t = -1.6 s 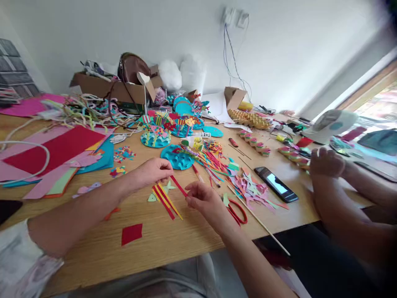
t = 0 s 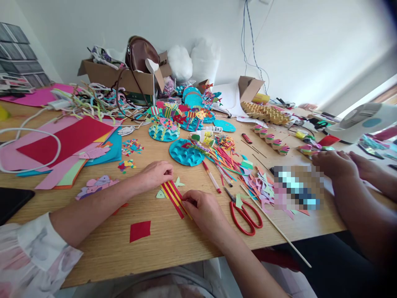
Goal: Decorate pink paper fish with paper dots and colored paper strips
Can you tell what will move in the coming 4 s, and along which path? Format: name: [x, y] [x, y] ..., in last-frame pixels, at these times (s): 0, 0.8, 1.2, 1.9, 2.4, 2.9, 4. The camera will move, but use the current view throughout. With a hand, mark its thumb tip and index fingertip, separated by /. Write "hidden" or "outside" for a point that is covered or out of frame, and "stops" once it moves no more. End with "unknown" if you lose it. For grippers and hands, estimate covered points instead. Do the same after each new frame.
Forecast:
red paper strip: [177, 190] [176, 191] [178, 192] [181, 198] stops
long wooden skewer: [274, 225] [274, 225] [274, 225] [272, 220] [293, 209] [260, 184] [191, 165]
right hand: [185, 202]/[180, 203] [185, 202]/[180, 203] [186, 204]/[182, 205] [273, 220]/[273, 225] [294, 220]/[286, 211] [232, 185]/[225, 185] [181, 173]/[178, 176]

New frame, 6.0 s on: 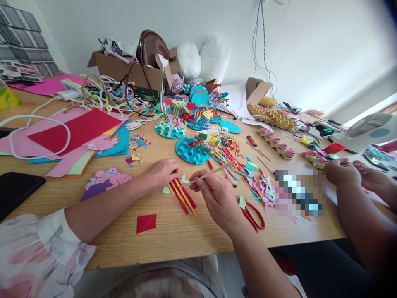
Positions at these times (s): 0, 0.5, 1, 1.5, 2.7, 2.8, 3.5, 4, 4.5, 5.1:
long wooden skewer: [212, 173] [207, 171] [207, 172] [215, 177] [213, 183] [214, 184] [212, 180] [214, 186] [290, 231] [289, 225]
right hand: [195, 179]/[190, 184] [193, 176]/[187, 182] [192, 175]/[187, 180] [199, 181]/[193, 185] [199, 184]/[192, 188] [200, 184]/[192, 189] [197, 181]/[190, 185] [197, 187]/[189, 192] [272, 223]/[267, 207] [284, 222]/[278, 216]

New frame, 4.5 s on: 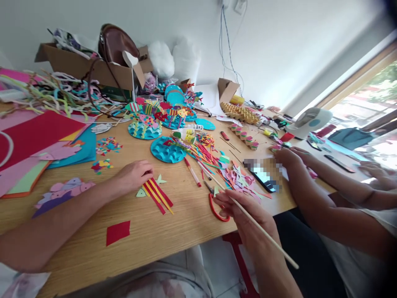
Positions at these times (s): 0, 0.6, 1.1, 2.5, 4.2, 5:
long wooden skewer: [244, 210] [254, 206] [252, 209] [242, 210] stops
right hand: [234, 207]/[229, 193] [250, 204]/[246, 200] [248, 205]/[244, 204] [214, 157]/[215, 154] [201, 149]/[199, 151] [199, 151]/[199, 152]

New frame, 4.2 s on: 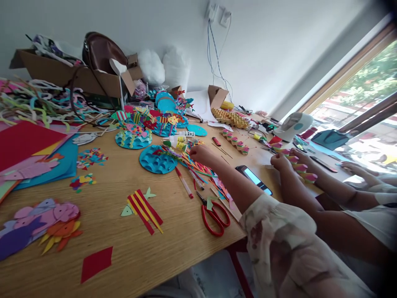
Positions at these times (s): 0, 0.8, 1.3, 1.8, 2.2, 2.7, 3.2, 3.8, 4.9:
right hand: [192, 157]/[191, 159] [191, 159]/[190, 160] [168, 231]/[168, 233] [166, 228]/[166, 233] [170, 223]/[167, 228] [164, 217]/[163, 210] [165, 208]/[163, 213] [168, 207]/[164, 212] [169, 204]/[167, 209]

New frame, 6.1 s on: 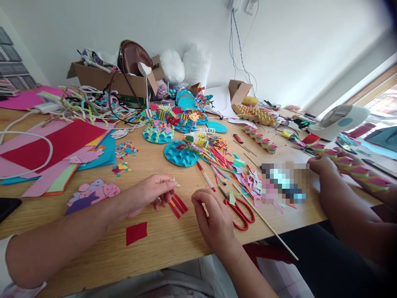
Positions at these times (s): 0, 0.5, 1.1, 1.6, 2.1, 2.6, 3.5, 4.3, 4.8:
long wooden skewer: [264, 220] [264, 220] [264, 220] [264, 220] [264, 220] [264, 220] [264, 220] [285, 209] [251, 182]
yellow paper strip: [176, 184] [178, 189] [175, 191] [174, 192] stops
left hand: [180, 183]/[174, 195] [178, 179]/[171, 182] [173, 177]/[169, 180] [170, 178]/[167, 181] stops
right hand: [197, 201]/[190, 203] [188, 195]/[184, 198] [183, 197]/[181, 199] [181, 200]/[180, 201] [181, 200]/[180, 202] [182, 200]/[180, 202] [204, 194]/[202, 199] [283, 203]/[283, 199] [231, 188]/[228, 183]

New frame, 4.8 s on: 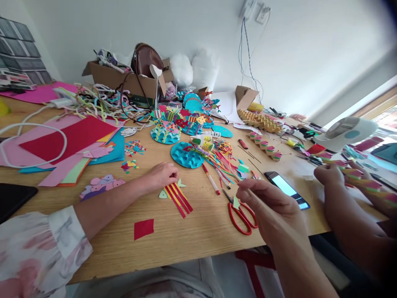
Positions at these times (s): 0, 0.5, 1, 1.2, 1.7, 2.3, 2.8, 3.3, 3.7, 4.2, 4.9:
long wooden skewer: [264, 185] [213, 169] [203, 169] [204, 172] [203, 172] [204, 174] [207, 174] [208, 176] stops
right hand: [240, 191]/[238, 186] [197, 175]/[191, 178] [191, 174]/[186, 180] [191, 177]/[186, 182] [192, 176]/[187, 181] [192, 177]/[187, 182] [193, 178]/[188, 182] [196, 180]/[190, 184] [195, 181]/[189, 186] [196, 182]/[190, 187] [194, 179]/[188, 183]

